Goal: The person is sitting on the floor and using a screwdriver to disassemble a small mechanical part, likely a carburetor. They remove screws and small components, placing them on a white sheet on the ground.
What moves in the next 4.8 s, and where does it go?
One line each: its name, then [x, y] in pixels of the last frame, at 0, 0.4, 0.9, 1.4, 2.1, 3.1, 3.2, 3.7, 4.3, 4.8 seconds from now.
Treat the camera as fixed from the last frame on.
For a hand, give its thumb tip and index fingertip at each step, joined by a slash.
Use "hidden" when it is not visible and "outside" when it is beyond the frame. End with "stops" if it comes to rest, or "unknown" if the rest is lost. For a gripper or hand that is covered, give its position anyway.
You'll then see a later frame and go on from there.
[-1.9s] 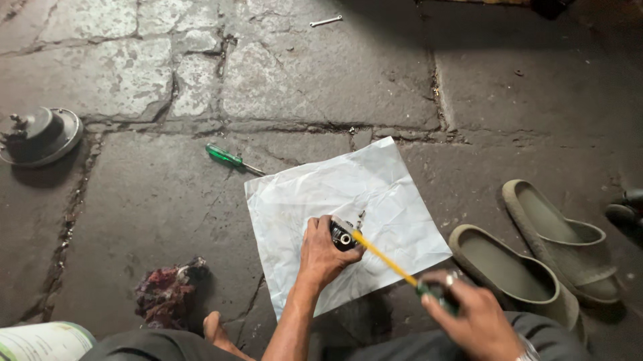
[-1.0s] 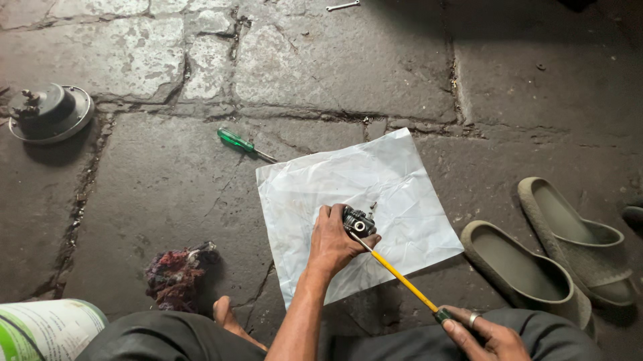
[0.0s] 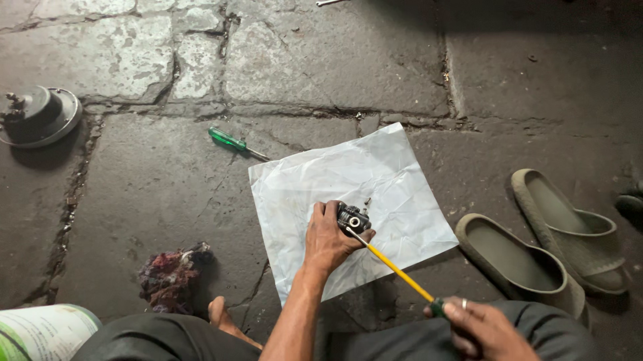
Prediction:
long screwdriver with yellow shaft and green handle: [416, 287] [423, 268] [428, 248] [430, 239] [436, 227] [436, 222] [435, 219] [437, 225] stops
left hand: [371, 236]/[341, 208] [369, 232]/[339, 205] [371, 226]/[337, 204] [372, 221]/[337, 203] stops
right hand: [450, 307]/[437, 315] [454, 294]/[441, 263] [469, 264]/[463, 247] [466, 239]/[465, 235] [483, 237]/[481, 226] [486, 229]/[483, 219] [481, 228]/[476, 216] [495, 223]/[485, 217] [486, 235]/[482, 222] [490, 220]/[477, 215]

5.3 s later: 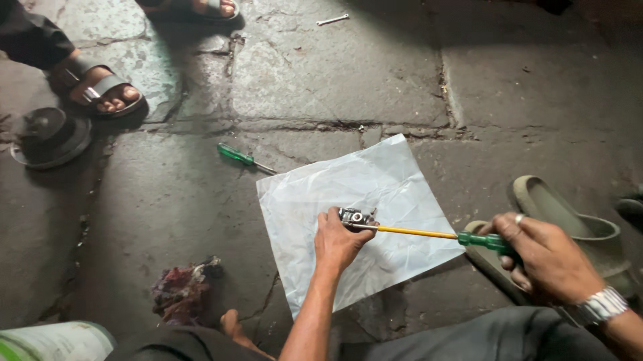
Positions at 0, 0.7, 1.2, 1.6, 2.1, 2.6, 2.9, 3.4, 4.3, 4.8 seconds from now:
long screwdriver with yellow shaft and green handle: [441, 235] [441, 238] [442, 230] [441, 238] [440, 244] [420, 200] [395, 209] [381, 204] stops
left hand: [377, 228]/[342, 217] [377, 228]/[342, 216] [375, 229]/[341, 215] [376, 229]/[341, 216] [377, 229]/[343, 216] [368, 236]/[340, 210] [364, 241]/[341, 214] [356, 238]/[342, 214] [355, 239]/[344, 216] [377, 243]/[334, 220]
right hand: [499, 230]/[492, 232] [488, 243]/[488, 236] [501, 242]/[493, 238] [492, 247]/[480, 243] [488, 245]/[481, 240] [457, 215]/[454, 208] [419, 225]/[421, 214] [369, 226]/[365, 213] [385, 227]/[387, 218] [384, 222]/[386, 215]

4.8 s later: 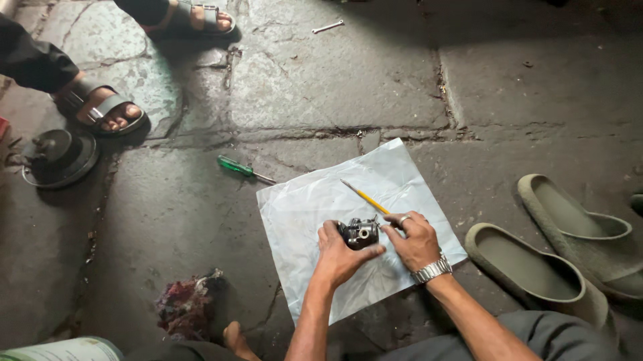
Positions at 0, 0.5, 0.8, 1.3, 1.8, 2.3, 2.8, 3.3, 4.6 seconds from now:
small dark metal carburetor: [360, 233] [356, 239] [348, 238] [339, 239] [359, 242] [360, 244] [365, 246] [368, 249] [371, 239]
long screwdriver with yellow shaft and green handle: [383, 210] [406, 224] [414, 218] [395, 276] [418, 285] [424, 301] [429, 304] [439, 306] [451, 279]
left hand: [382, 249]/[338, 227] [374, 248]/[350, 221] [359, 243]/[349, 218] [327, 231]/[337, 219] [380, 259]/[354, 229] [371, 259]/[363, 232] [377, 264]/[368, 234] [380, 266]/[371, 236] [386, 252]/[370, 229]
right hand: [388, 226]/[390, 219] [415, 235]/[425, 217] [417, 224]/[428, 215] [413, 298]/[409, 286] [441, 306]/[434, 298] [448, 324]/[446, 315] [460, 328]/[454, 323] [469, 321]/[460, 322] [488, 292]/[478, 277]

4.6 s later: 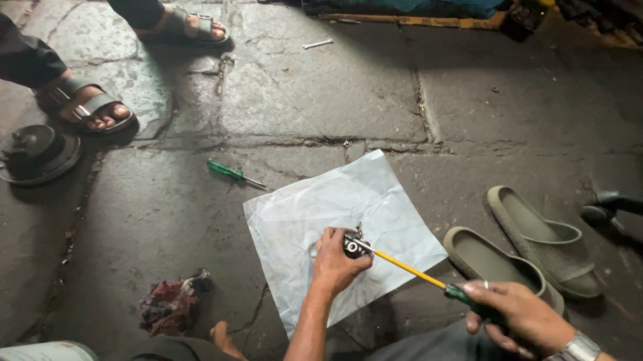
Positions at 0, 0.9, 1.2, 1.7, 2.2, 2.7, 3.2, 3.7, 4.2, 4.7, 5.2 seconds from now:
long screwdriver with yellow shaft and green handle: [430, 280] [432, 261] [431, 253] [432, 253] [434, 257] [436, 257] [436, 251] [432, 262] stops
right hand: [462, 294]/[453, 281] [484, 257]/[473, 265] [480, 253]/[469, 254] [476, 264]/[468, 259] [478, 259]/[469, 245] [489, 255]/[478, 260] [485, 274]/[481, 257] [486, 260]/[476, 266] [482, 269]/[475, 267] [481, 265]/[471, 261] [485, 263]/[474, 268]

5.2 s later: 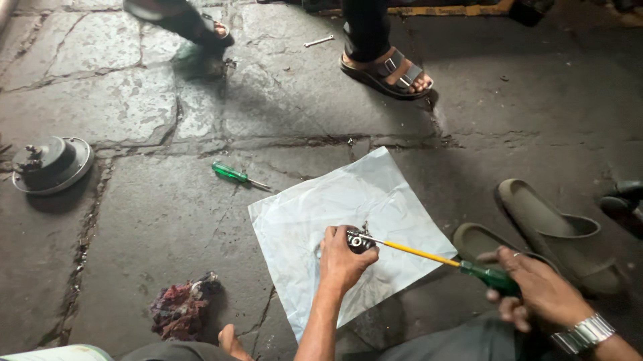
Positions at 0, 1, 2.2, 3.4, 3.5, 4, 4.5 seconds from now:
small dark metal carburetor: [358, 240] [354, 242] [359, 249] [373, 268] stops
long screwdriver with yellow shaft and green handle: [443, 261] [440, 258] [413, 219] [402, 214] stops
left hand: [374, 252]/[356, 234] [371, 253]/[352, 234] [373, 261]/[355, 236] [381, 285]/[370, 255] [381, 285]/[370, 255] [385, 286]/[369, 256] [379, 281]/[370, 255]
right hand: [499, 259]/[488, 264] [490, 267]/[482, 267] [445, 229]/[446, 223] [381, 266]/[381, 265] stops

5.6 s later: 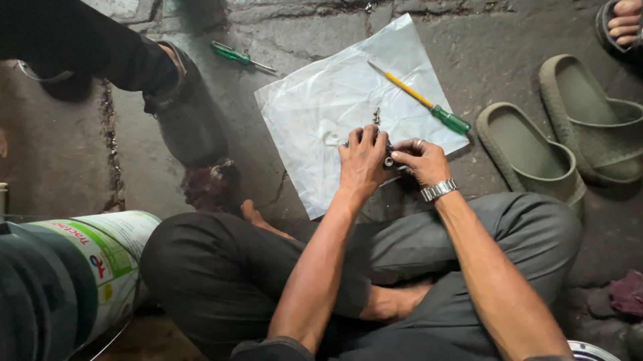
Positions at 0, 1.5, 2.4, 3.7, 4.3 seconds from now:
small dark metal carburetor: [385, 155] [383, 157] [382, 157] [355, 126] [355, 125]
long screwdriver with yellow shaft and green handle: [419, 97] [419, 97] [419, 97] [448, 127] [398, 141]
left hand: [393, 170]/[383, 140] [392, 171]/[380, 140] [392, 174]/[380, 139] [357, 140]/[342, 114] [359, 141]/[341, 114]
right hand: [395, 153]/[395, 151] [394, 153]/[394, 152] [390, 154]/[391, 152] [412, 166]/[423, 160] [394, 171]/[391, 174]

